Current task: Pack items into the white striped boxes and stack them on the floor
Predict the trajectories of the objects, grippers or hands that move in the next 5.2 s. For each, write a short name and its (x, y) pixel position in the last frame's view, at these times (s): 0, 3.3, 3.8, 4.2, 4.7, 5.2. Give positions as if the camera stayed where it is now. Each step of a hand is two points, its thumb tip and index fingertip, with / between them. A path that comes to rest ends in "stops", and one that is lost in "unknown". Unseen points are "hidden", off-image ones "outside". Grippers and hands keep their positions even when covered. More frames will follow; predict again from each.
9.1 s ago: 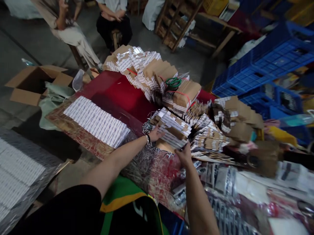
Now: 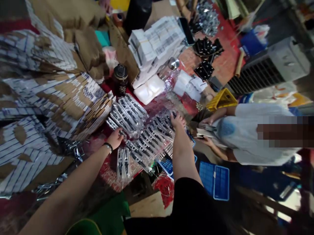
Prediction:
white striped box: hidden outside outside outside (33, 231) outside
left hand: (121, 135)/(121, 128) outside outside outside outside outside
right hand: (172, 114)/(178, 116) outside outside unknown

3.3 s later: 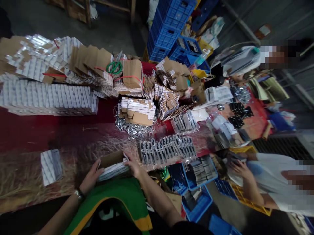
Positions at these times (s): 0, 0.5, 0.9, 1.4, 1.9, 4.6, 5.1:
white striped box: (113, 166) (100, 179) (122, 149) (124, 151) (122, 154) hidden hidden
white striped box: hidden hidden hidden hidden hidden (108, 168) (106, 175)
left hand: (101, 167)/(102, 158) (93, 181)/(96, 177) (114, 140)/(113, 144) (116, 134)/(115, 135) (112, 157)/(115, 150) (100, 160)/(101, 156) (101, 185)/(105, 167)
right hand: (123, 161)/(120, 151) (101, 182)/(105, 174) unknown

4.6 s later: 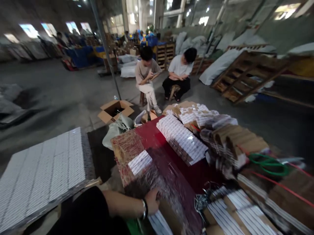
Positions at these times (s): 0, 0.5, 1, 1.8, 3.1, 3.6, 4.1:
white striped box: (163, 222) (156, 224) (149, 226) outside (183, 230) (171, 226) (169, 224)
small grey packet: hidden hidden hidden hidden outside (171, 226) hidden
left hand: (166, 205)/(168, 202) (146, 224)/(158, 213) (143, 220)/(143, 215) (202, 214)/(196, 214) (174, 226)/(172, 219) (160, 211)/(168, 209) (160, 212)/(170, 212)

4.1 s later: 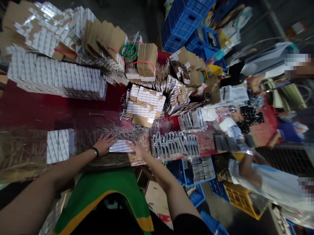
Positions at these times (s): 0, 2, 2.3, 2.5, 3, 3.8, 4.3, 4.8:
white striped box: hidden (127, 145) (116, 162) (113, 167) (121, 141) (134, 137) (125, 142) (125, 142)
small grey packet: hidden hidden hidden hidden hidden (149, 142) (129, 142) hidden
left hand: (113, 149)/(118, 140) (118, 137)/(118, 137) (107, 161)/(110, 151) (102, 167)/(107, 165) (116, 141)/(116, 144) (122, 139)/(121, 136) (116, 144)/(119, 136) (122, 149)/(125, 138)
right hand: (127, 152)/(126, 141) (134, 141)/(136, 134) (121, 158)/(119, 154) (120, 159)/(118, 158) (128, 138)/(128, 137) (145, 151)/(150, 146) (135, 142)/(136, 141) (131, 150)/(131, 137)

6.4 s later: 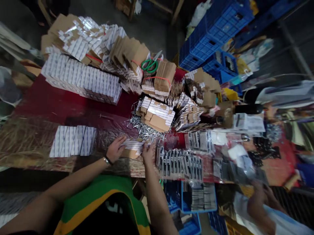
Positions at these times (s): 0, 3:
left hand: (125, 144)/(125, 137) (122, 150)/(126, 142)
right hand: (145, 143)/(144, 145) (134, 153)/(137, 147)

